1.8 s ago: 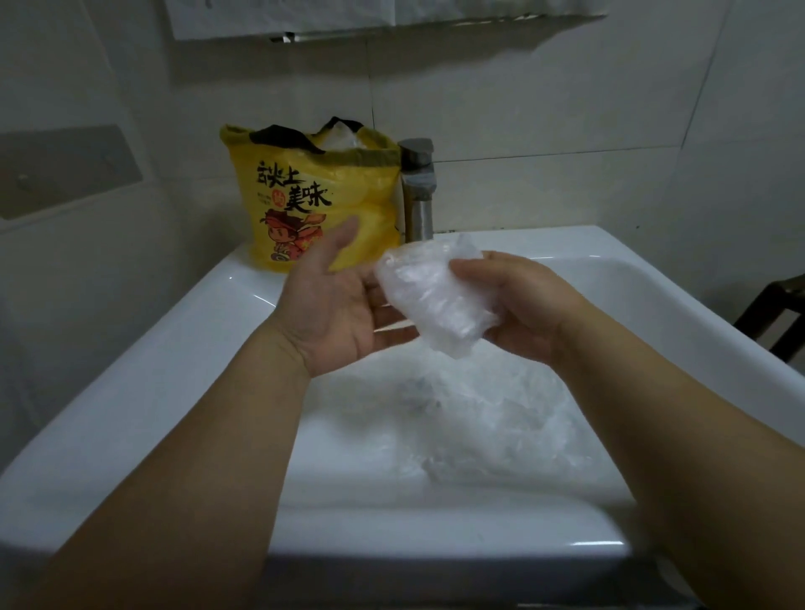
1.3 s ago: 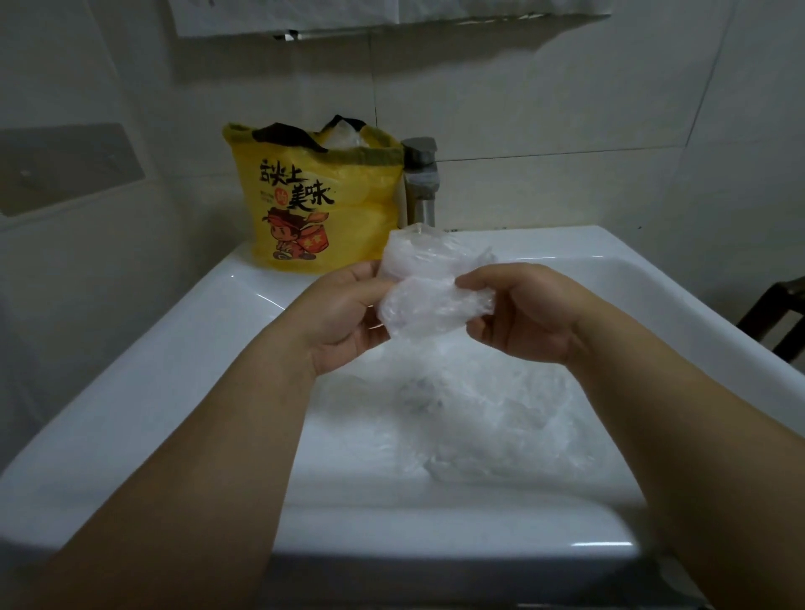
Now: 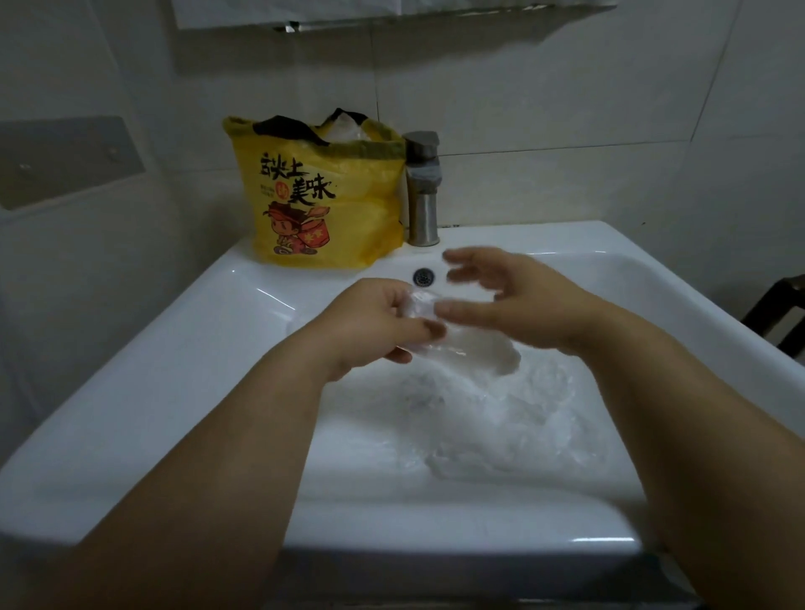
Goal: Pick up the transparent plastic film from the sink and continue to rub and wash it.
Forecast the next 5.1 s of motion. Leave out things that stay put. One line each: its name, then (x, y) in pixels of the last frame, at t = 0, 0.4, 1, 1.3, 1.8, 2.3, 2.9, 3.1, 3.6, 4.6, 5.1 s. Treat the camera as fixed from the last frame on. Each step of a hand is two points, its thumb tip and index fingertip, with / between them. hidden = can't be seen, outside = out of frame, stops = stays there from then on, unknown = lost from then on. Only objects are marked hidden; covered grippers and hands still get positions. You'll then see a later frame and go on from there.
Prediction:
transparent plastic film: (450, 330) (445, 317) (456, 276) (483, 244) (458, 250) (442, 250) (441, 257) (443, 259) (442, 273) (461, 270) (494, 243)
left hand: (444, 326)/(438, 313) (434, 290)/(432, 297) (427, 298)/(428, 292) (444, 288)/(460, 274) (432, 275)/(437, 265) (399, 250)/(381, 229) (400, 247)/(413, 239) (416, 263)/(410, 241) (410, 272)/(409, 268) (426, 288)/(430, 288) (451, 291)/(465, 288)
right hand: (430, 302)/(433, 246) (442, 343)/(452, 344) (467, 270)/(470, 277) (400, 260)/(381, 288) (480, 212)/(461, 235) (484, 241)/(481, 217) (464, 265)/(460, 237) (462, 274)/(462, 233) (460, 273)/(459, 261) (478, 251)/(469, 256) (426, 241)/(399, 265)

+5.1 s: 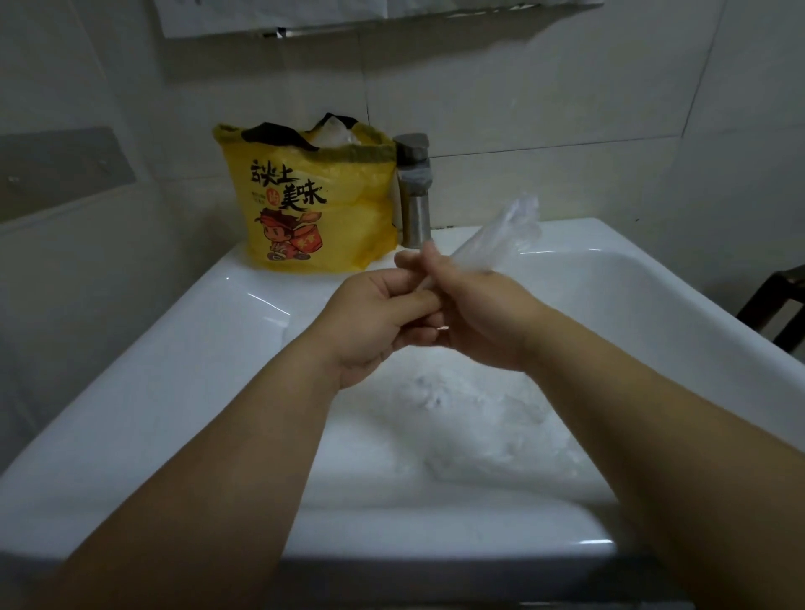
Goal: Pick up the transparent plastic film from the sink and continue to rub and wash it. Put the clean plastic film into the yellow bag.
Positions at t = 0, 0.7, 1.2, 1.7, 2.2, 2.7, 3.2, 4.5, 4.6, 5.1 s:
transparent plastic film: (484, 245) (441, 259) (437, 255) (433, 251) (428, 260) (416, 268) (319, 123) hidden hidden hidden
yellow printed bag with black handles: (312, 199) (312, 199) (312, 199) (312, 199) (312, 199) (312, 199) (312, 199) (307, 190) (307, 191) (301, 180)
left hand: (443, 294)/(457, 290) (402, 260)/(415, 262) (400, 240)/(416, 259) (407, 253)/(397, 222) (401, 256)/(396, 260) (408, 249)/(410, 246) (284, 124)/(279, 116) (269, 114)/(263, 101) (273, 121)/(246, 99) (297, 183)/(275, 155)
right hand: (416, 244)/(390, 269) (475, 240)/(483, 199) (462, 225)/(455, 235) (457, 253)/(462, 217) (453, 253)/(455, 255) (384, 294)/(389, 272) (350, 92)/(360, 149) (316, 139)/(321, 150) (338, 133)/(336, 144) (383, 119)/(374, 121)

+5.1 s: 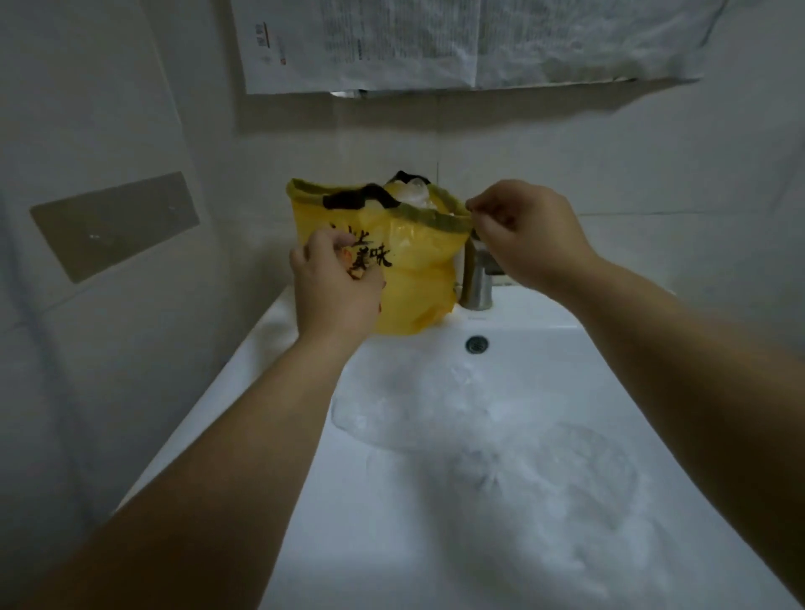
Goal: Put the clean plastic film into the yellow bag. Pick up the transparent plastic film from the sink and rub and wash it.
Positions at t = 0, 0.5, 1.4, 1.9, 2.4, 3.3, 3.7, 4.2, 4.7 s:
transparent plastic film: (553, 522) (553, 522) (524, 389) (485, 377) (458, 422) (501, 440) (474, 399) (472, 394) (479, 397)
yellow printed bag with black handles: (380, 259) (390, 282) stops
left hand: (374, 259)/(355, 232) (493, 451)/(481, 430) (484, 377)/(479, 382) (445, 371)/(444, 361) (449, 378)/(461, 382) (526, 438)/(515, 393) (436, 358)/(444, 364) (465, 355)/(448, 358) (421, 331)/(450, 346)
right hand: (475, 206)/(462, 204) (567, 599)/(560, 537) (541, 379)/(534, 383) (548, 365)/(548, 357) (476, 456)/(474, 412) (518, 379)/(531, 388) (529, 369)/(520, 367) (558, 367)/(551, 338) (544, 400)/(555, 398)

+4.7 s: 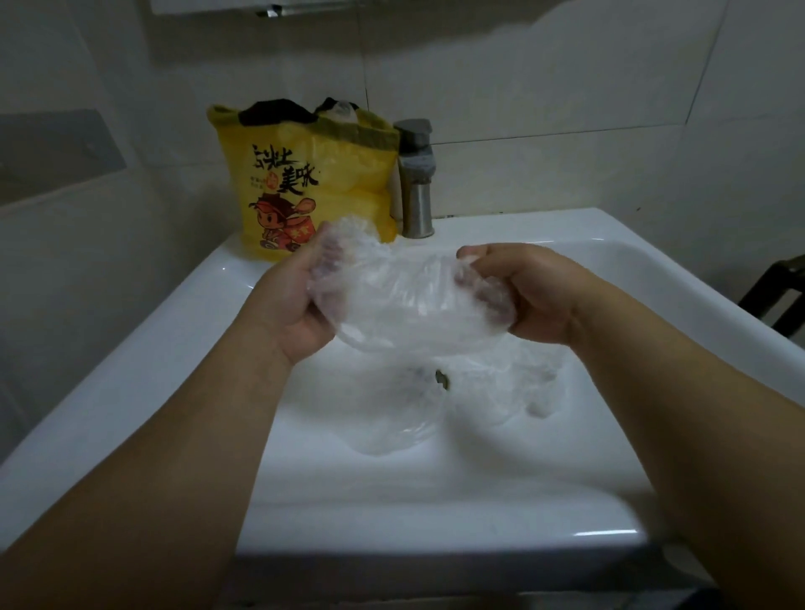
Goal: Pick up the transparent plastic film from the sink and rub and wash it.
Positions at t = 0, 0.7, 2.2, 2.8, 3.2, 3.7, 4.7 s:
transparent plastic film: (409, 296) (444, 355) (409, 287) (407, 282) (416, 275) (400, 286) (374, 291)
left hand: (342, 228)/(371, 240) (457, 291)/(461, 304) (367, 270)/(357, 248) (341, 235)/(347, 241) (390, 280)/(396, 271) (357, 252)/(357, 229) (375, 264)/(382, 251)
right hand: (458, 277)/(464, 269) (438, 250)/(421, 258) (461, 298)/(464, 251) (476, 236)/(464, 247) (484, 234)/(474, 243) (449, 329)/(459, 331) (376, 309)/(386, 304)

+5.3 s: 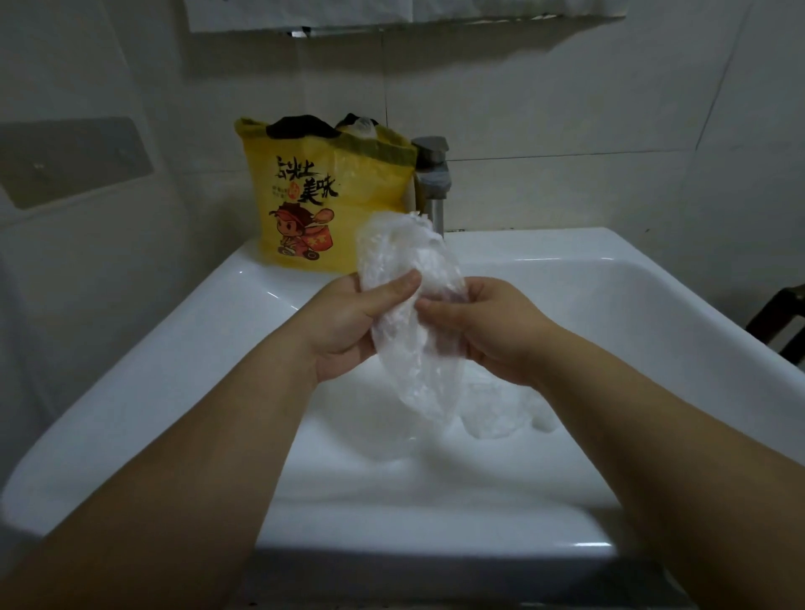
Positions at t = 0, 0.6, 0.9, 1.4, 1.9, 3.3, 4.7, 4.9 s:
transparent plastic film: (413, 314) (388, 310) (385, 302) (426, 321) (429, 278) (428, 297) (430, 281) (432, 283)
left hand: (420, 279)/(427, 276) (380, 281)/(394, 281) (394, 302)/(403, 295) (413, 333)/(436, 313) (408, 284)/(413, 276) (402, 272)/(425, 260) (427, 287)/(431, 272) (429, 289)/(436, 276)
right hand: (414, 303)/(409, 301) (449, 327)/(399, 241) (383, 318)/(394, 336) (425, 295)/(416, 289) (447, 283)/(440, 277) (425, 311)/(430, 273) (441, 267)/(438, 278) (438, 278)/(428, 270)

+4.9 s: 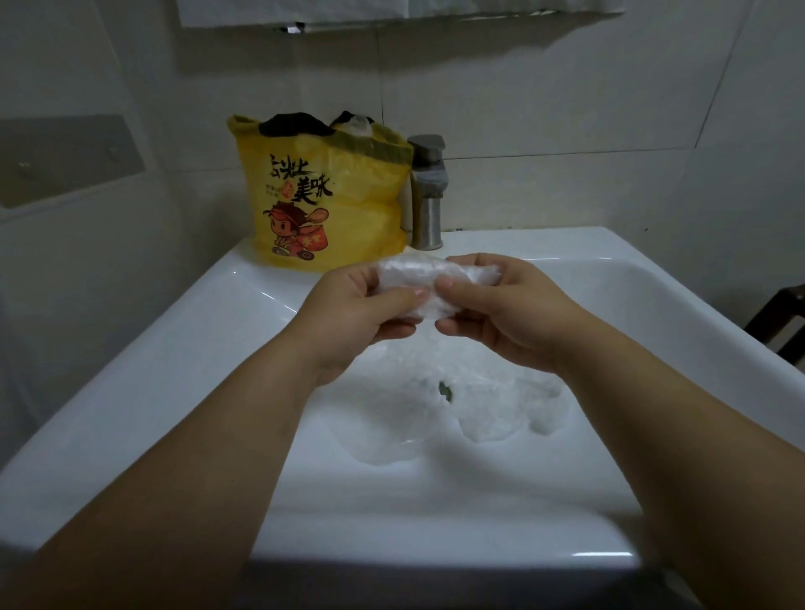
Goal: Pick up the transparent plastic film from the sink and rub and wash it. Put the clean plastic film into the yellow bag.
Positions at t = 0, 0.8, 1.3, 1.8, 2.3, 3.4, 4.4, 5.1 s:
transparent plastic film: (428, 284) (439, 286) (440, 279) (484, 257) (432, 270) (432, 293) (358, 94) (346, 131)
left hand: (425, 290)/(432, 277) (403, 295)/(432, 284) (417, 287)/(412, 274) (447, 284)/(443, 284) (405, 277)/(397, 276) (413, 293)/(417, 286) (306, 132)/(302, 119) (313, 119)/(299, 96)
right hand: (434, 279)/(424, 271) (461, 296)/(453, 284) (451, 270)/(461, 245) (432, 238)/(403, 261) (468, 254)/(456, 257) (451, 297)/(437, 287) (392, 63)/(383, 55) (382, 84)/(367, 90)

